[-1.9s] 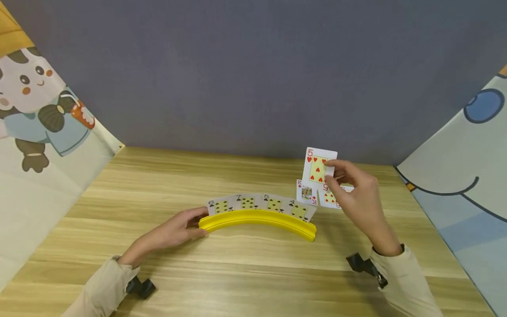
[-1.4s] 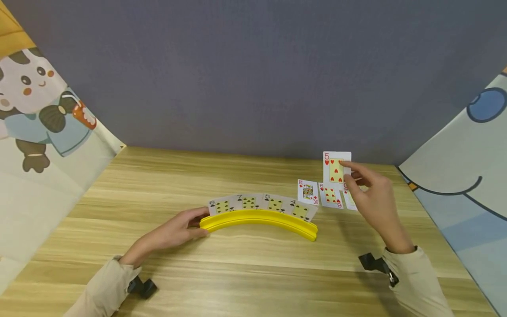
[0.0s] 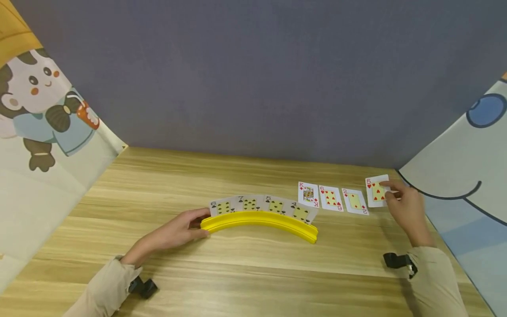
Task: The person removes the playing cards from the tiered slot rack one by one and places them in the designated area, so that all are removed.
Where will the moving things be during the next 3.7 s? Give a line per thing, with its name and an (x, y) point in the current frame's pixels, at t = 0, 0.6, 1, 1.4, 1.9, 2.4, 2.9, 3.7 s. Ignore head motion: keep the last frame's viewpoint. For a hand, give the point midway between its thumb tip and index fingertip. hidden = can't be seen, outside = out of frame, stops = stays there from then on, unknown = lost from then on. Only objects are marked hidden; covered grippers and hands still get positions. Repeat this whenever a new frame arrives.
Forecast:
five of hearts playing card: (378, 191) (378, 203) (379, 203) (380, 204) (379, 204) (379, 204) (380, 205) hidden
right hand: (391, 188) (390, 202) (384, 206) (386, 207) (386, 207) (389, 203) (381, 191) (338, 194)

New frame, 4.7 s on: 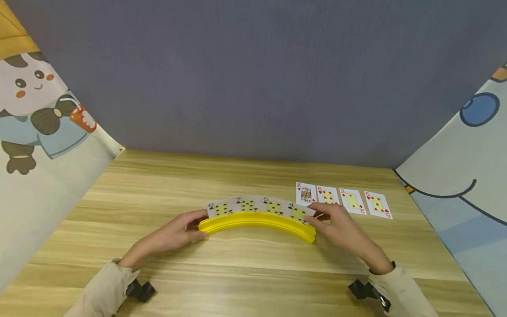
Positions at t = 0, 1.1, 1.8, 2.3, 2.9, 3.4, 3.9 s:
four of spades playing card: (299, 214) (308, 208) (322, 203) (319, 218) (321, 224) stops
right hand: (306, 217) (321, 211) (331, 205) (326, 217) (324, 221) stops

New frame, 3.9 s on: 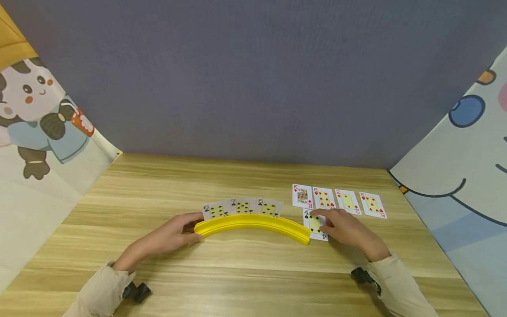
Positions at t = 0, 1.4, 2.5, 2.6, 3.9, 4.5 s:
five of spades playing card: (269, 210) (269, 210) (269, 210) (268, 210) (278, 208) (286, 207)
right hand: (318, 223) (296, 211) (278, 211) (278, 211) (287, 206) (293, 201)

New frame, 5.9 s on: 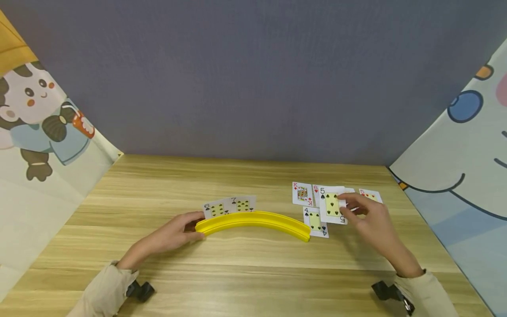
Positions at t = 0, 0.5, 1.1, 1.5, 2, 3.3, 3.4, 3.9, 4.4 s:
five of spades playing card: (333, 204) (343, 210) (340, 221) stops
right hand: (343, 206) (353, 209) (348, 223) (345, 227) (346, 228) (342, 218) (338, 216) (297, 205) (259, 190)

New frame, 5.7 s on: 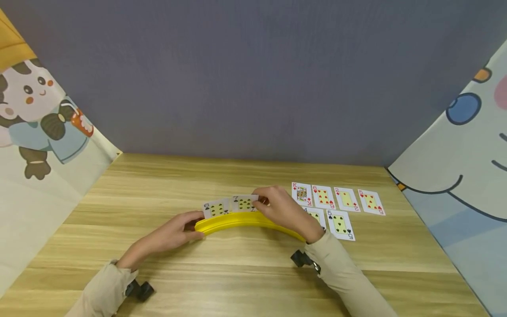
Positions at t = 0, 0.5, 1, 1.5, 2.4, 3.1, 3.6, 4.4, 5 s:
seven of spades playing card: (246, 204) (249, 200) (249, 188) (260, 179) (296, 189) (327, 205) (339, 210) (365, 223) (366, 228)
right hand: (254, 205) (255, 195) (256, 181) (268, 179) (305, 193) (336, 204) (346, 208) (372, 221) (373, 229)

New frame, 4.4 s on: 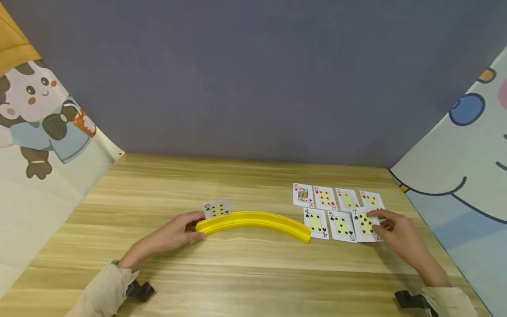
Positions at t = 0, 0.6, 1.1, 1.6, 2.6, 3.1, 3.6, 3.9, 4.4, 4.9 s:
seven of spades playing card: (367, 225) (368, 230) (368, 229) (368, 230) (365, 238) stops
right hand: (374, 222) (376, 231) (373, 233) (373, 233) (373, 229) (342, 217) (286, 211) (259, 210) (227, 207) (227, 214)

